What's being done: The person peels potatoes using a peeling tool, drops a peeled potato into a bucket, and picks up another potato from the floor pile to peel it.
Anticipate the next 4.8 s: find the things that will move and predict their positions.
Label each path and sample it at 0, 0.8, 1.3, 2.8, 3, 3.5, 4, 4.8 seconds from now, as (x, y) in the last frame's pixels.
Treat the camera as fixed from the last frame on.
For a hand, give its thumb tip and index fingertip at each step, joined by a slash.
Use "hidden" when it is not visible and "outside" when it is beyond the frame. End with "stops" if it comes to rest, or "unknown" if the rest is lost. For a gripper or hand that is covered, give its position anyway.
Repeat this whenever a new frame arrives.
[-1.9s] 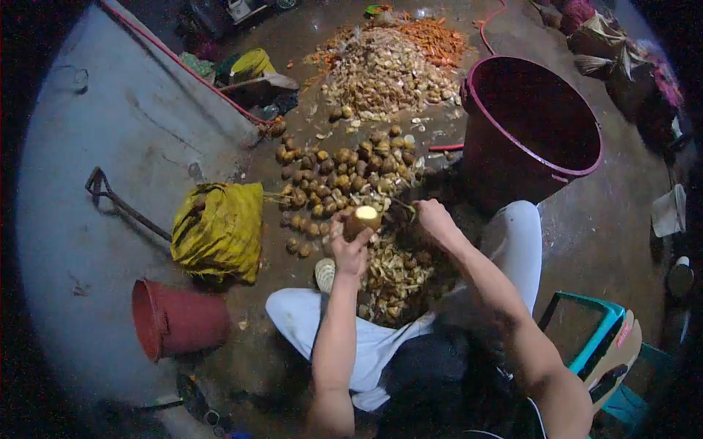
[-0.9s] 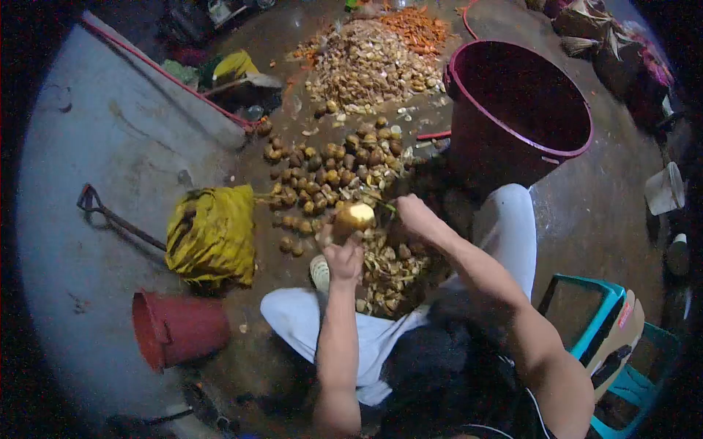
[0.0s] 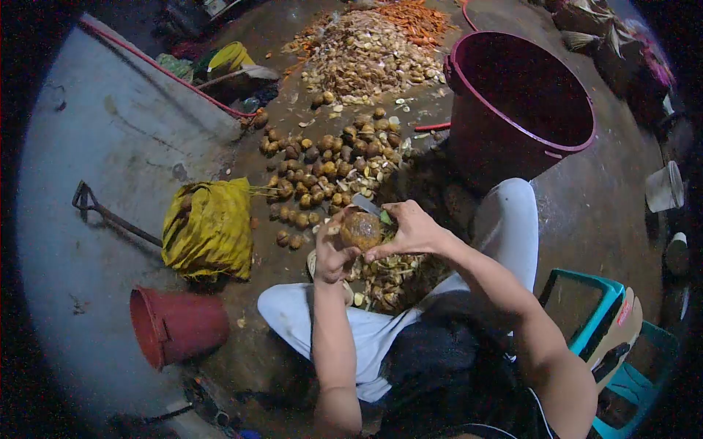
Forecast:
green-handled knife: (375, 210) (377, 212) (372, 225) (375, 214) (373, 226) (374, 213) (368, 237) (373, 228)
left hand: (357, 251)/(343, 214) (353, 248)/(351, 211) (362, 253)/(352, 211) (358, 259)/(347, 218) (367, 257)/(352, 215) (363, 258)/(348, 213) (368, 248)/(346, 209) (370, 261)/(356, 215)

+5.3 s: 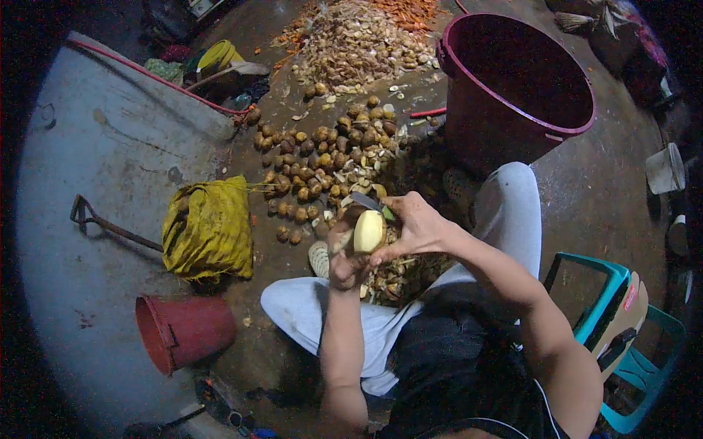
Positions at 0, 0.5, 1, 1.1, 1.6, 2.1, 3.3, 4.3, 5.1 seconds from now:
green-handled knife: (375, 205) (375, 215) (367, 233) (366, 233) (373, 211) (371, 223) (377, 213) (376, 210) (382, 206)
left hand: (367, 254)/(360, 206) (366, 262)/(364, 214) (371, 245)/(351, 206) (367, 245)/(348, 206) (366, 263)/(361, 214) (366, 258)/(358, 213) (374, 263)/(363, 213) (372, 265)/(365, 212) (357, 247)/(342, 214)
right hand: (373, 262)/(379, 215) (379, 269)/(391, 226) (370, 251)/(392, 219) (370, 248)/(390, 219) (379, 271)/(385, 224) (378, 269)/(400, 228) (377, 270)/(393, 225) (377, 267)/(394, 222) (375, 227)/(390, 215)

